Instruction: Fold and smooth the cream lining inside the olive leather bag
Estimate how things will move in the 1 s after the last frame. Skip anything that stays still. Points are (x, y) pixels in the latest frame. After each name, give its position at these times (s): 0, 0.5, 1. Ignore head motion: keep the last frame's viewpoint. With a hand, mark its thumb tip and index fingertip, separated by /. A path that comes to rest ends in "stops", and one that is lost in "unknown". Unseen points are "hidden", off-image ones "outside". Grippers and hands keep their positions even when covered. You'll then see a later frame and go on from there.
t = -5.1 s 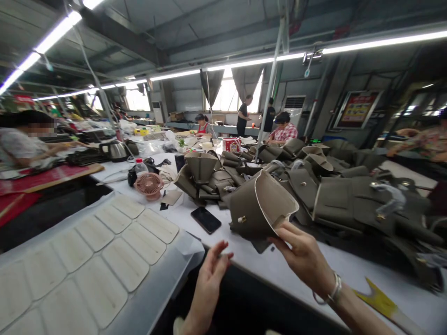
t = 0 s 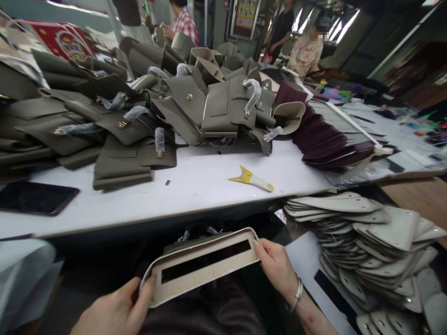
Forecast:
olive leather bag body with cream interior: (201, 263) (212, 261) (206, 260)
left hand: (152, 283)/(141, 312) (143, 288)/(138, 308) (153, 283)/(136, 311)

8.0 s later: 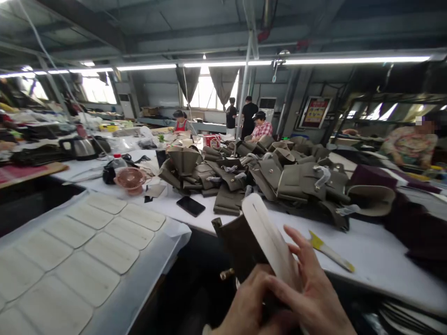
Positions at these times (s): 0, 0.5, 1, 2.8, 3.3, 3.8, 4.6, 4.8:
olive leather bag body with cream interior: hidden (282, 287) (277, 292) (268, 301) (269, 302) stops
olive leather insert with cream base panel: (257, 247) (293, 244) (287, 254) (273, 282) (277, 280) (279, 284) stops
left hand: (291, 317)/(290, 278) (229, 268)/(225, 258) (232, 274)/(240, 269) (231, 273)/(241, 269) unknown
right hand: (270, 273)/(285, 231) (306, 259)/(319, 225) (296, 271)/(312, 241) (280, 291)/(266, 274) (264, 280)/(255, 270) (265, 285)/(254, 275) (268, 263)/(269, 272) (266, 257)/(268, 265)

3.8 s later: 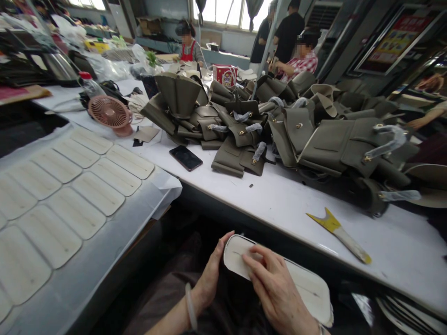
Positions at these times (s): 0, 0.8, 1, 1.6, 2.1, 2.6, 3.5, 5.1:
olive leather bag body with cream interior: (257, 296) (261, 292) (260, 294) (259, 297) (276, 256) (281, 256) (280, 252) hidden
left hand: (219, 241)/(233, 234) (244, 242)/(246, 239) (243, 243)/(245, 238) (235, 238)/(240, 232) (223, 240)/(234, 236) (224, 241)/(238, 239) (225, 244)/(236, 237) unknown
right hand: (256, 276)/(244, 261) (266, 248)/(265, 256) (265, 239)/(265, 248) (250, 268)/(240, 256) (242, 277)/(235, 262) (245, 277)/(237, 262) (245, 274)/(238, 256) unknown

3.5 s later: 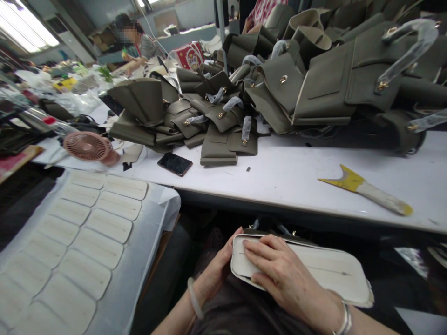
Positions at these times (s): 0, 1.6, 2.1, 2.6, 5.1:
olive leather bag body with cream interior: (290, 238) hidden (300, 240) (283, 237) (298, 242)
olive leather insert with cream base panel: (299, 268) hidden (312, 277) (295, 266) (299, 265)

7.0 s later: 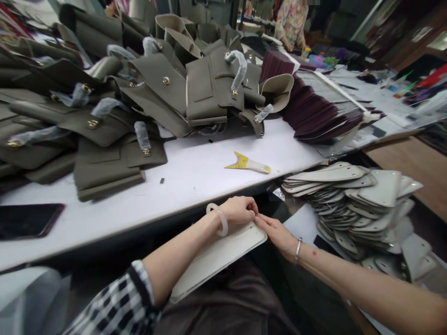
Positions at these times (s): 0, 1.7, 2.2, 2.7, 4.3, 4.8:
olive leather bag body with cream interior: hidden (215, 216) (210, 225) (210, 233) (165, 292) (169, 287)
olive leather insert with cream base panel: (218, 255) (228, 241) (227, 244) (223, 250) (211, 268) (215, 263)
left hand: (251, 216)/(256, 214) (233, 223)/(242, 215) (228, 239)/(243, 217) (231, 243)/(241, 218) unknown

